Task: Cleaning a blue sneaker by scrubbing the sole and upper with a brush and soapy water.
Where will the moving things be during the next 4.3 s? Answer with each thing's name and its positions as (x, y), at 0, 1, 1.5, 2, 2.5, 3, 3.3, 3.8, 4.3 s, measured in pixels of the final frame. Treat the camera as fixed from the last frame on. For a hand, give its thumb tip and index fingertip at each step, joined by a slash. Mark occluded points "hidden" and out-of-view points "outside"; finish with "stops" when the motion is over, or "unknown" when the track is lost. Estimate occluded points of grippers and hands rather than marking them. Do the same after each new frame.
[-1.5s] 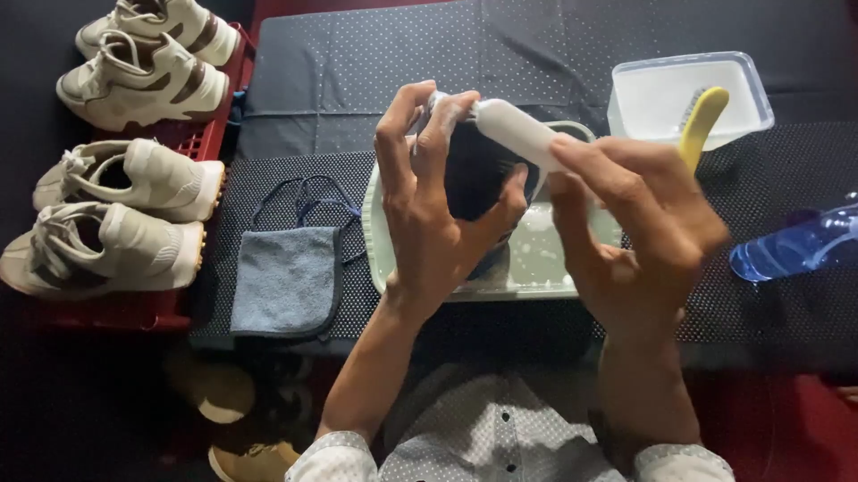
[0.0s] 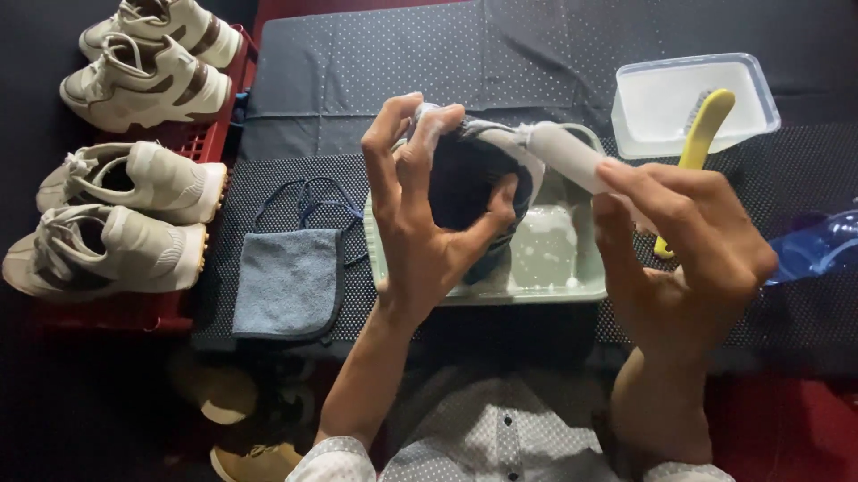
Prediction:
white scrub brush: (597, 174) (567, 162) (576, 171) (605, 223) (594, 234) stops
left hand: (511, 179)/(457, 118) (520, 181)/(469, 114) (536, 185)/(485, 118) (509, 177)/(452, 113) (508, 182)/(461, 115) (510, 181)/(465, 112) (517, 179)/(475, 107) (514, 181)/(472, 110) (512, 184)/(465, 113)
right hand: (604, 190)/(610, 171) (580, 186)/(590, 164) (587, 190)/(593, 170) (611, 232)/(619, 211) (595, 247)/(606, 224) (591, 249)/(605, 232) stops

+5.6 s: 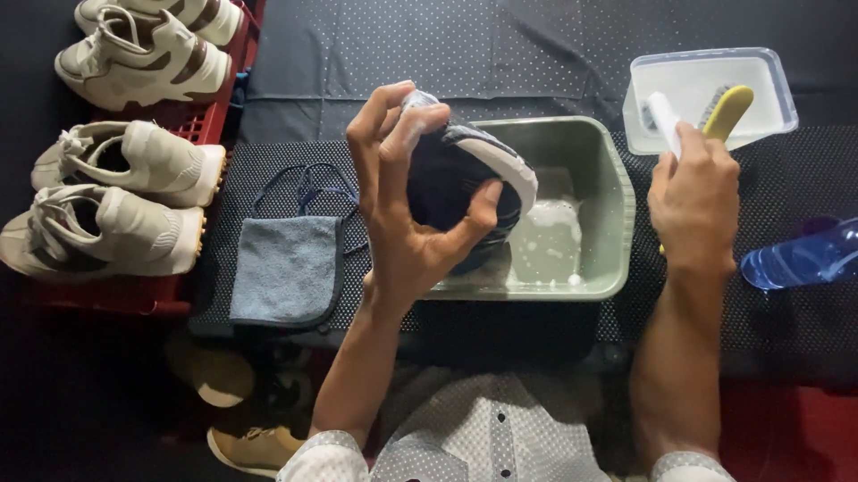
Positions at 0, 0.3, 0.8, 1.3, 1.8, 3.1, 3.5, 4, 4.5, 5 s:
navy blue sneaker with white sole: (463, 185) (476, 184) (480, 179) (493, 177) (490, 178) (484, 184) (468, 186) (462, 170) (457, 153) (474, 151)
white scrub brush: (673, 138) (671, 141) (714, 114) (595, 145) (625, 160) (567, 147) (618, 177) (588, 182) (549, 200) (558, 221)
left hand: (494, 185)/(445, 120) (515, 189)/(466, 116) (508, 179)/(473, 115) (517, 160)/(498, 102) (515, 161)/(493, 105) (504, 162)/(478, 112) (468, 145)/(447, 104) (440, 106)/(425, 61) (434, 95)/(430, 41) (474, 98)/(474, 43)
right hand: (666, 152)/(680, 122) (666, 156)/(677, 132) (726, 156)/(721, 107) (609, 167)/(613, 136) (641, 180)/(642, 152) (592, 181)/(584, 143) (621, 205)/(623, 163) (601, 203)/(592, 175) (562, 210)/(554, 195) (574, 230)/(569, 218)

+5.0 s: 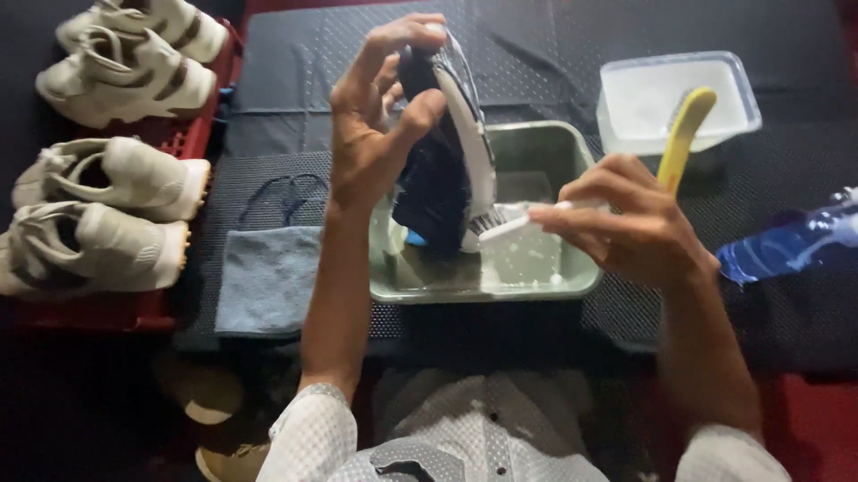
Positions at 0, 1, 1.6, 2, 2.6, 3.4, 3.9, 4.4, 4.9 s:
navy blue sneaker with white sole: (442, 150) (432, 149) (427, 143) (409, 156) (407, 159) (407, 156) (408, 156) (411, 155) (417, 153)
white scrub brush: (532, 218) (520, 250) (524, 224) (562, 200) (579, 204) (571, 189) (543, 197) (521, 202) (524, 212)
left hand: (439, 99)/(436, 47) (438, 94)/(413, 35) (460, 130)/(379, 25) (382, 89)/(324, 32) (320, 78)/(318, 66) (330, 77)/(302, 64) (356, 82)/(306, 55) (385, 91)/(321, 44) (404, 102)/(340, 39)
right hand: (549, 226)/(542, 214) (520, 261)/(506, 247) (526, 234)/(526, 215) (564, 206)/(570, 187) (589, 209)/(587, 184) (581, 200)/(582, 179) (550, 213)/(542, 194) (528, 214)/(511, 197) (531, 224)/(517, 207)

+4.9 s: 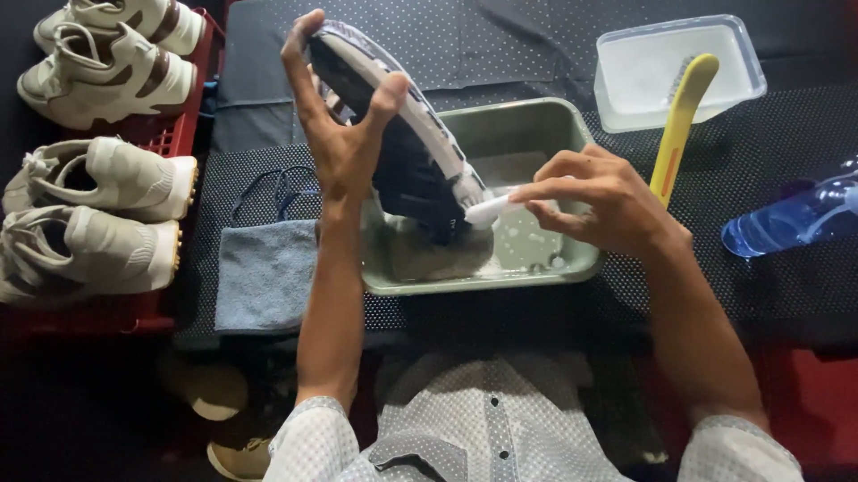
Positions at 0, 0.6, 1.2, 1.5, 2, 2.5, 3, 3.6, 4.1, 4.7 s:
navy blue sneaker with white sole: (405, 141) (435, 142) (446, 144) (447, 142) (455, 154) (478, 158) (494, 162) (505, 166) (501, 168) (499, 169)
white scrub brush: (520, 198) (552, 152) (553, 162) (571, 151) (570, 155) (606, 153) (626, 156) (650, 126) (642, 139) (668, 149)
left hand: (388, 87)/(317, 22) (429, 106)/(382, 25) (457, 130)/(420, 40) (455, 128)/(421, 37) (466, 119)/(438, 37) (498, 133)/(485, 43) (512, 146)/(504, 50) (537, 166)/(525, 74) (530, 166)/(515, 73) (526, 166)/(510, 76)
right hand: (528, 210)/(513, 193) (558, 162)/(558, 145) (555, 170)/(555, 152) (579, 162)/(580, 146) (577, 166)/(569, 155) (624, 173)/(596, 143) (646, 184)/(621, 144) (662, 140)/(654, 103) (645, 161)/(631, 119) (683, 171)/(660, 135)

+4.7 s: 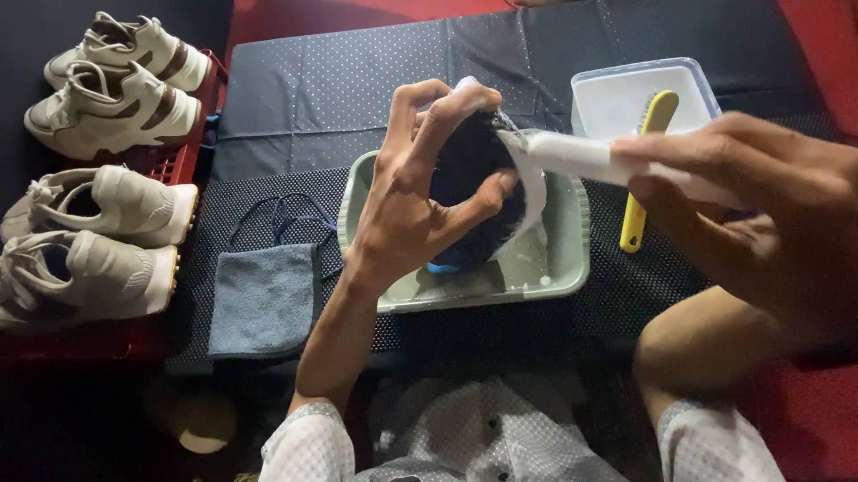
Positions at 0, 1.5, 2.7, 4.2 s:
white scrub brush: (627, 163) (614, 171) (607, 145) (601, 149)
left hand: (507, 181)/(490, 103) (500, 173)/(478, 93) (495, 164)/(469, 89) (503, 157)/(463, 91)
right hand: (642, 182)/(620, 151) (617, 194)/(607, 153) (610, 156)/(610, 134) (597, 163)/(591, 130)

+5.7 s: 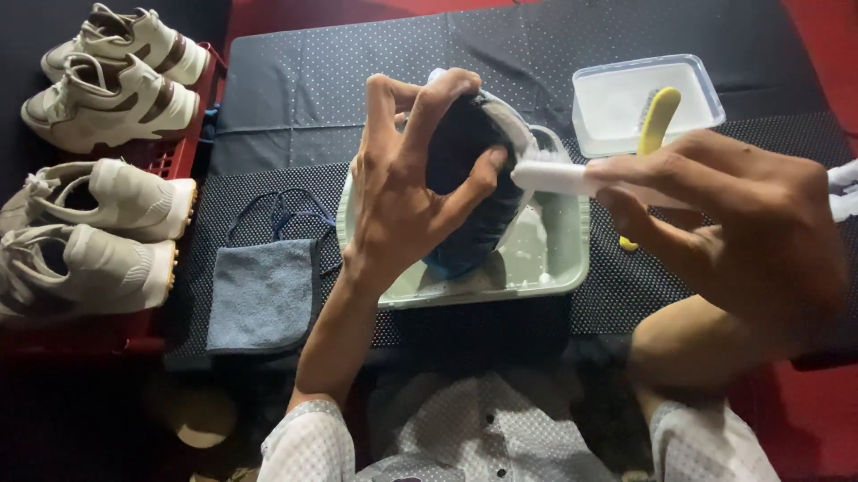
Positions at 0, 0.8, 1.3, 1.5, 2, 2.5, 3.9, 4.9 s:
white scrub brush: (606, 181) (589, 172) (592, 192) (601, 185) (597, 153) (596, 159) (619, 158) (639, 168)
right hand: (607, 201)/(595, 175) (589, 191)/(578, 165) (598, 213)/(582, 187) (609, 201)/(597, 172) (585, 164)/(595, 132) (586, 172)/(589, 139) (615, 168)/(616, 132) (633, 180)/(633, 152)

